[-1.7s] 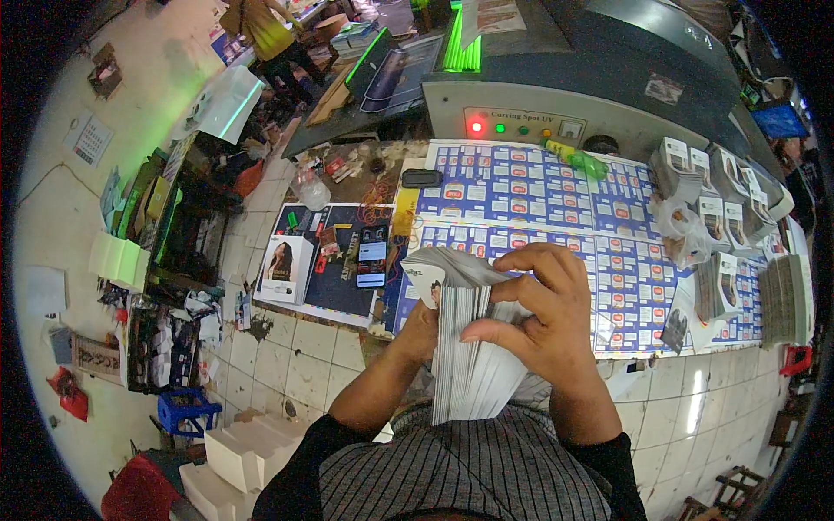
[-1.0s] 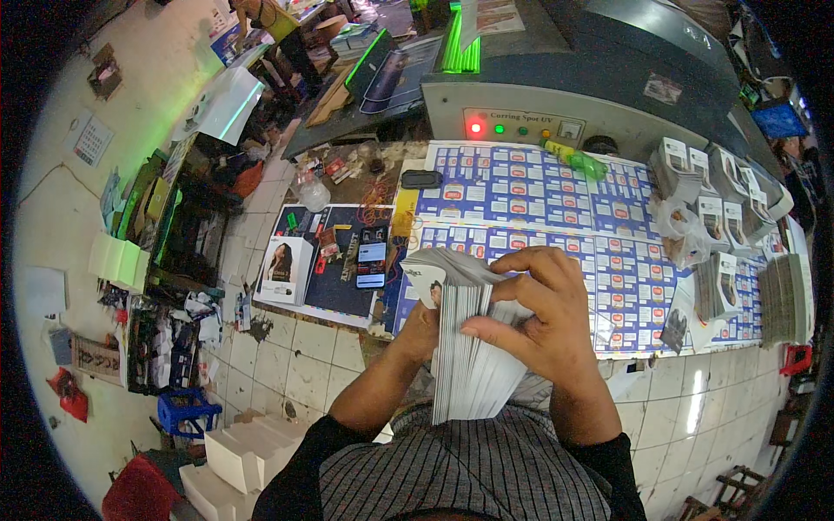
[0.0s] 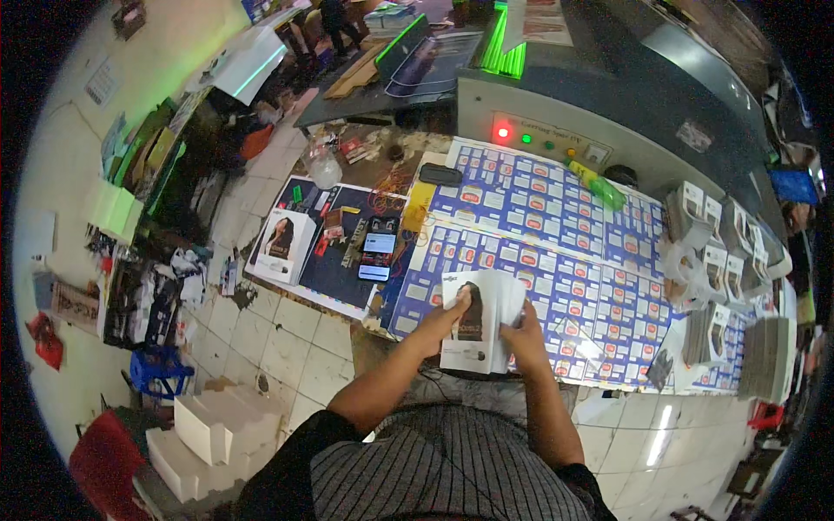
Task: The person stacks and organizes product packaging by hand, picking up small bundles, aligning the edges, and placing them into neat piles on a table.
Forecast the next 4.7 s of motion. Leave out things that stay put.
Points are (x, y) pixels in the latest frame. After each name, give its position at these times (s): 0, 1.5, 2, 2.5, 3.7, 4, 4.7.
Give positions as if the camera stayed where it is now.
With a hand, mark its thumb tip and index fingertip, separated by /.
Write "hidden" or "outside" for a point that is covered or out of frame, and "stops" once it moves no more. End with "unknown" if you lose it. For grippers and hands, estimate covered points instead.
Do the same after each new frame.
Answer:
stack of printed packaging cards: (480, 320) (545, 325) (553, 317) (546, 317) (520, 324) (513, 315) (518, 318)
packaging card with woman's portrait: (467, 322) (499, 256) (499, 256) (499, 256) hidden hidden hidden
packaging card with woman's portrait: hidden (519, 304) (459, 238) (460, 240) hidden hidden hidden
packaging card with woman's portrait: hidden hidden (550, 314) (521, 298) (461, 245) stops
left hand: (468, 291)/(473, 297) (512, 301)/(515, 303) (460, 244)/(445, 223) (510, 296)/(504, 293) (521, 311)/(524, 298) (502, 321)/(502, 299) (501, 335)/(484, 282)
right hand: (502, 324)/(516, 294) (556, 327)/(577, 301) (567, 326)/(583, 304) (556, 323)/(575, 300) (542, 330)/(551, 300) (523, 330)/(545, 293) (508, 339)/(536, 305)

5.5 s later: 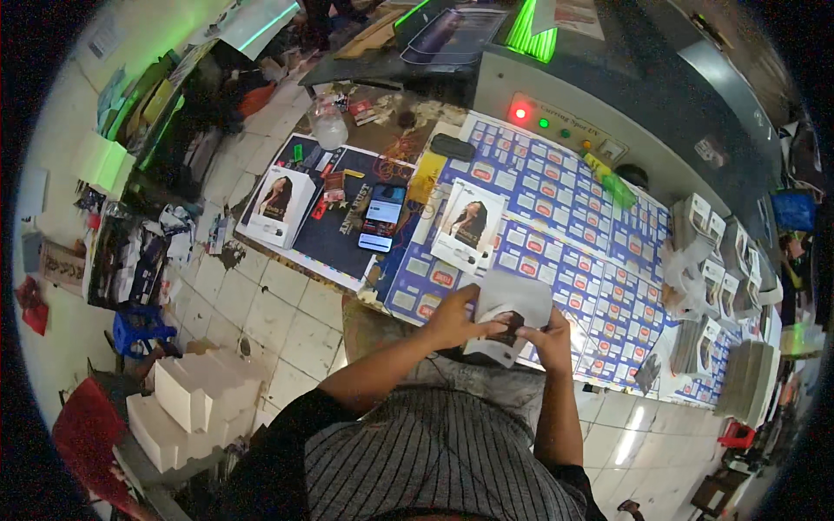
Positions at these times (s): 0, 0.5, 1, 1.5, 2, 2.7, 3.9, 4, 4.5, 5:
stack of printed packaging cards: (508, 317) (470, 319) (473, 309) (473, 294) (503, 286) (505, 299) (268, 197) (267, 201) (291, 213) (269, 269)
stack of printed packaging cards: (279, 206) (279, 206) (279, 206) (279, 206) (279, 206) (279, 206) (279, 206) (279, 206) (298, 216) (278, 271)
left hand: (501, 324)/(490, 292) (465, 324)/(456, 298) (464, 300)/(457, 278) (465, 285)/(462, 262) (493, 279)/(485, 256) (481, 287)/(482, 270) (243, 220)/(247, 222) (245, 221)/(251, 224) (272, 231)/(269, 250) (253, 284)/(265, 279)
right hand: (516, 329)/(526, 304) (500, 298)/(500, 278) (488, 320)/(494, 296) (498, 331)/(499, 314) (525, 328)/(527, 309) (531, 334)/(544, 314) (282, 164)/(289, 166) (283, 165)/(292, 168) (293, 190)/(312, 185) (269, 247)/(286, 235)

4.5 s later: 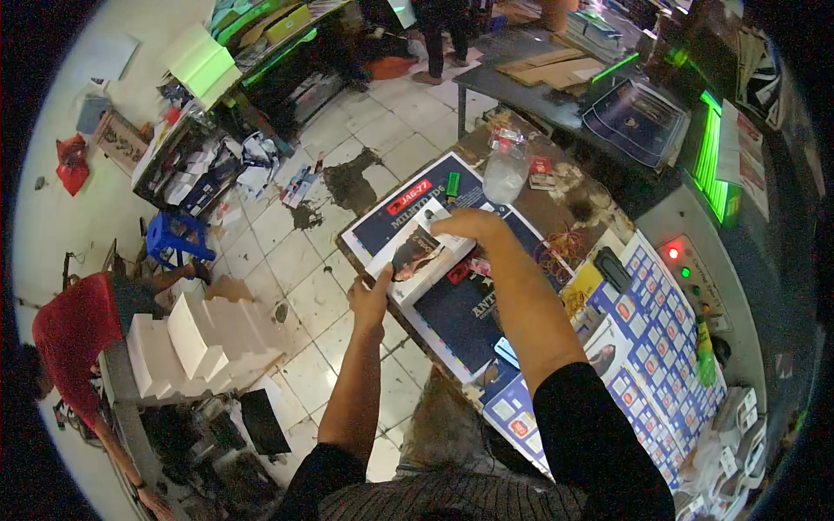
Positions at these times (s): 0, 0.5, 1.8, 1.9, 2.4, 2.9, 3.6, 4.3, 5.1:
stack of printed packaging cards: (416, 250) (367, 306) (604, 470) (600, 472) (589, 465) (606, 445) (586, 468) (572, 462) (588, 470)
stack of printed packaging cards: (429, 267) (384, 323) (606, 443) (602, 447) (596, 441) (633, 425) (624, 436) (618, 427) (628, 437)
left hand: (387, 264)/(369, 273) (341, 313)/(354, 306) (615, 436)/(616, 404) (620, 439)/(614, 418) (604, 421)/(596, 419) (581, 463)/(620, 405) (563, 467)/(616, 401) (557, 461)/(605, 412) (570, 452)/(615, 412)
right hand: (433, 231)/(448, 225) (383, 291)/(400, 273) (608, 476)/(612, 456) (604, 478)/(606, 459) (605, 470)/(596, 456) (589, 456)/(620, 435) (578, 476)/(605, 434) (571, 464)/(610, 428) (596, 498)/(632, 474)

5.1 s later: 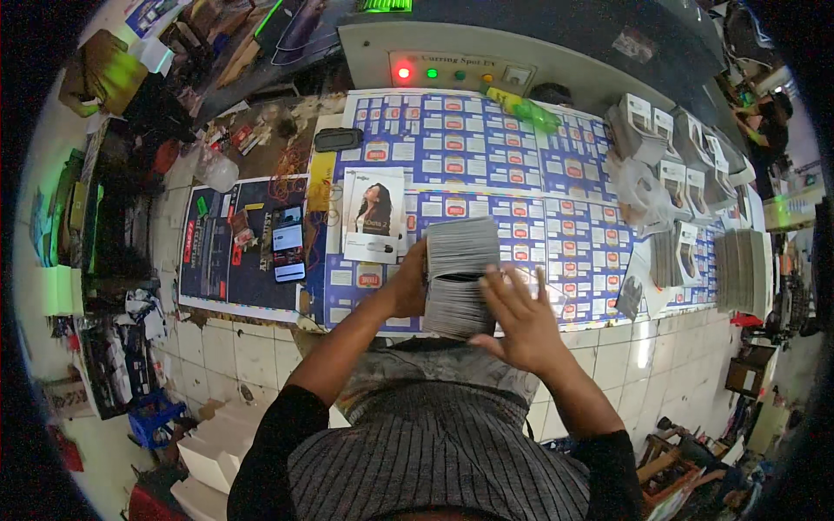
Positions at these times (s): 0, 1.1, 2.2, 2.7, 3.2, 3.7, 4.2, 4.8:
stack of printed packaging cards: (459, 307) (480, 284) (467, 315) (448, 310) (263, 384) (257, 395) (271, 404) (279, 400)
stack of printed packaging cards: (461, 246) (478, 230) (463, 260) (441, 264) (265, 347) (258, 362) (277, 373) (290, 369)
left hand: (448, 302)/(444, 236) (463, 311)/(431, 229) (459, 302)/(448, 245) (437, 335)/(419, 282) (264, 397)/(266, 363) (249, 408)/(259, 388) (264, 415)/(271, 402) (271, 409)/(279, 395)
right hand: (485, 329)/(494, 277) (520, 260)/(477, 252) (465, 319)/(464, 274) (448, 326)/(453, 284) (311, 177)/(318, 168) (313, 164)/(317, 160) (293, 151)/(294, 145) (292, 148)/(293, 143)

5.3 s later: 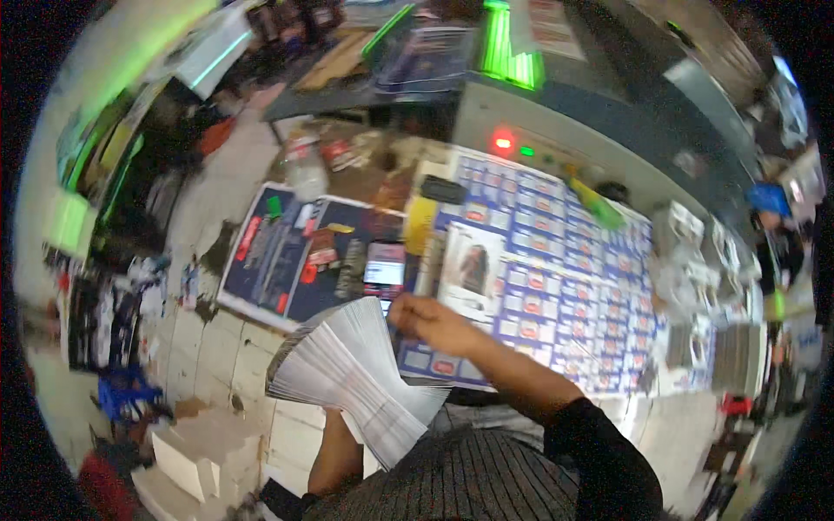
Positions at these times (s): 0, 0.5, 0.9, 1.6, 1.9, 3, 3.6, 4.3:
stack of printed packaging cards: (336, 388) (452, 374) (520, 373) (584, 418) (544, 372) (607, 337) (602, 350) (676, 389)
stack of printed packaging cards: (374, 361) (481, 352) (533, 358) (578, 390) (553, 323) (590, 280) (634, 343) (658, 386)
left hand: (339, 366)/(354, 347) (449, 385)/(447, 346) (509, 389)/(506, 343) (531, 407)/(556, 346) (532, 368)/(530, 327) (592, 338)/(585, 308) (586, 315)/(583, 306) (600, 346)/(592, 302)
right hand: (397, 315)/(390, 314) (483, 344)/(477, 324) (548, 360)/(544, 350) (605, 373)/(590, 372) (586, 402)/(588, 391) (602, 368)/(595, 347) (592, 372)/(590, 360) (668, 417)/(665, 403)

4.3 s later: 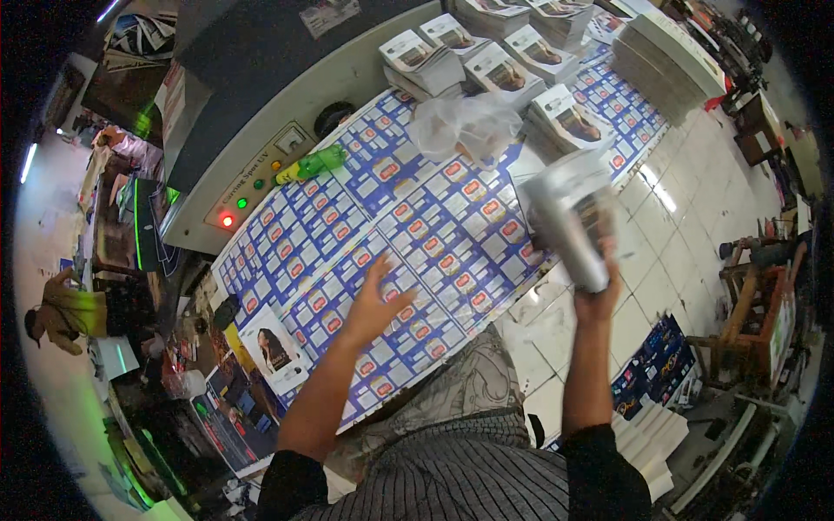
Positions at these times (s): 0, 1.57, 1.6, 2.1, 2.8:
stack of printed packaging cards: (582, 221) (566, 129) stops
stack of printed packaging cards: (560, 232) (555, 152) stops
left hand: (413, 293)/(380, 250) (366, 320)/(337, 285) (364, 320)/(336, 287) (325, 460)/(307, 456) (342, 397)/(320, 385)
right hand: (616, 250)/(602, 231) (431, 292)/(429, 278) (422, 306)/(420, 291) (349, 359)/(341, 350) (373, 358)/(363, 328)

